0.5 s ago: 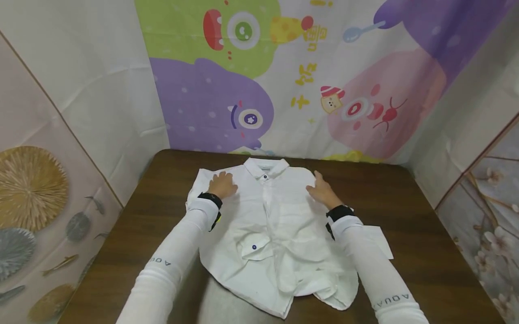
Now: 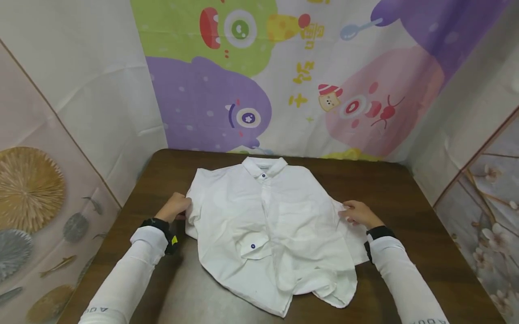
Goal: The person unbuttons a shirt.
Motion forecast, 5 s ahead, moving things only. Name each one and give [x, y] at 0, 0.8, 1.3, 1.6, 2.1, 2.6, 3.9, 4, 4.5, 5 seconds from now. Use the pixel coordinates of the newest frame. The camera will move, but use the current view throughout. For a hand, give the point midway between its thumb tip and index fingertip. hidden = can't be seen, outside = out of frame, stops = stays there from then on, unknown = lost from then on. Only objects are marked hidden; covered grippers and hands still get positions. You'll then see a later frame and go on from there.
right hand: [334, 207] [344, 207] [343, 210] [335, 224] [338, 232] [340, 237] [320, 277] [321, 285] [339, 270] [297, 316]

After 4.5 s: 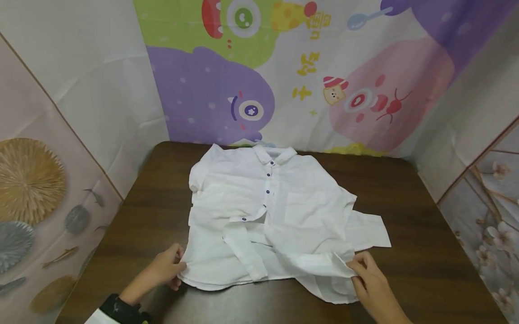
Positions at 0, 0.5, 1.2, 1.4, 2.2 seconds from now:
left hand: [187, 259] [194, 252] [248, 278] [247, 263] unknown
right hand: [341, 266] [297, 310] [307, 262] [317, 242] unknown

